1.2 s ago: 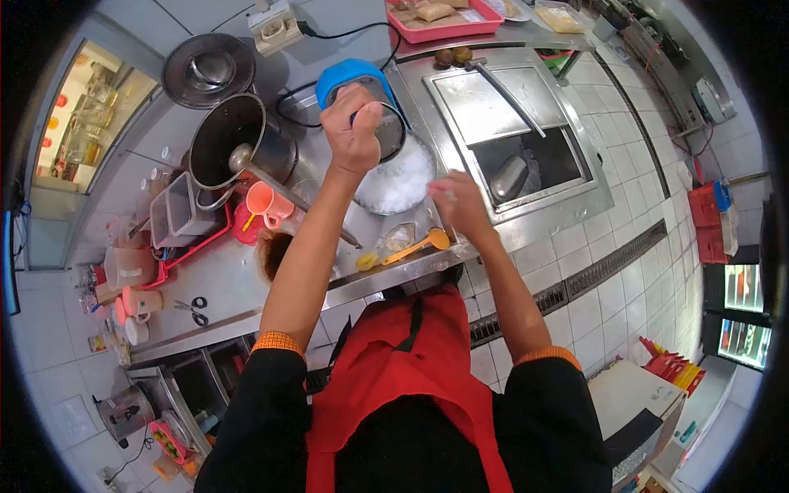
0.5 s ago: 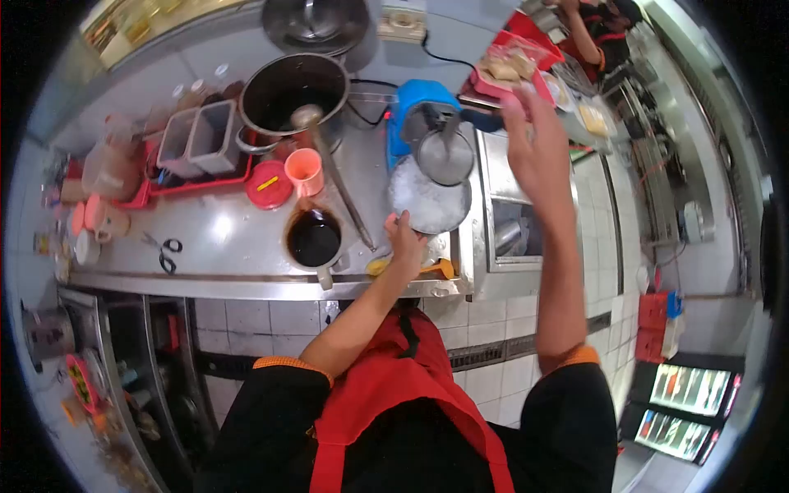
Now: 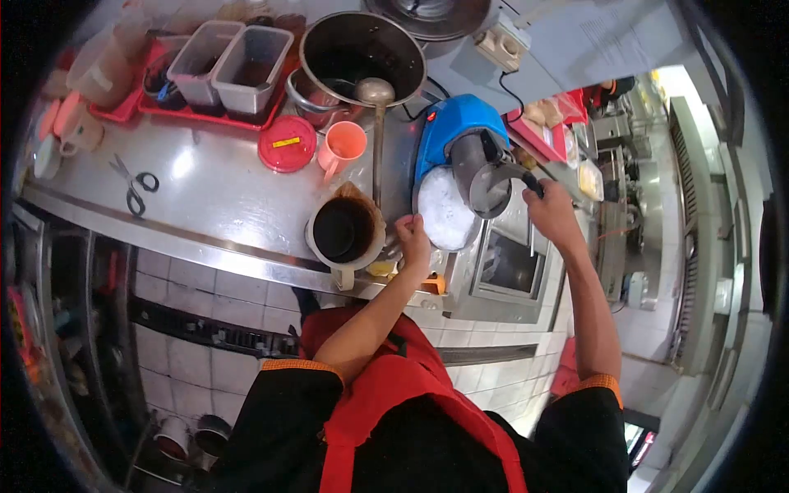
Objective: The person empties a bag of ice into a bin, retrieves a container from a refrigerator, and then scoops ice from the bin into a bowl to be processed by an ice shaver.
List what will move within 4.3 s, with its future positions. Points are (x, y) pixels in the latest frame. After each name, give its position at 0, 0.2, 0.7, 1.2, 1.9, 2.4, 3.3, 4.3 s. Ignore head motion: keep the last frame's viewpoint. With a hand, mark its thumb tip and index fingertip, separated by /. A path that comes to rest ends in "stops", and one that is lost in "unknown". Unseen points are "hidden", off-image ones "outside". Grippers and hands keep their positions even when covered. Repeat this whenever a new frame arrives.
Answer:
ice shaver press lid with lever handle: (503, 180) (498, 179) (494, 178) (492, 179) (483, 180) (485, 180) (494, 178) (498, 180)
left hand: (416, 218)/(411, 217) (415, 225)/(412, 222) (418, 237)/(415, 234) (422, 221)/(416, 221) (418, 188)/(411, 207) (425, 225)/(417, 232) (441, 241)/(423, 229) (449, 250)/(429, 238)

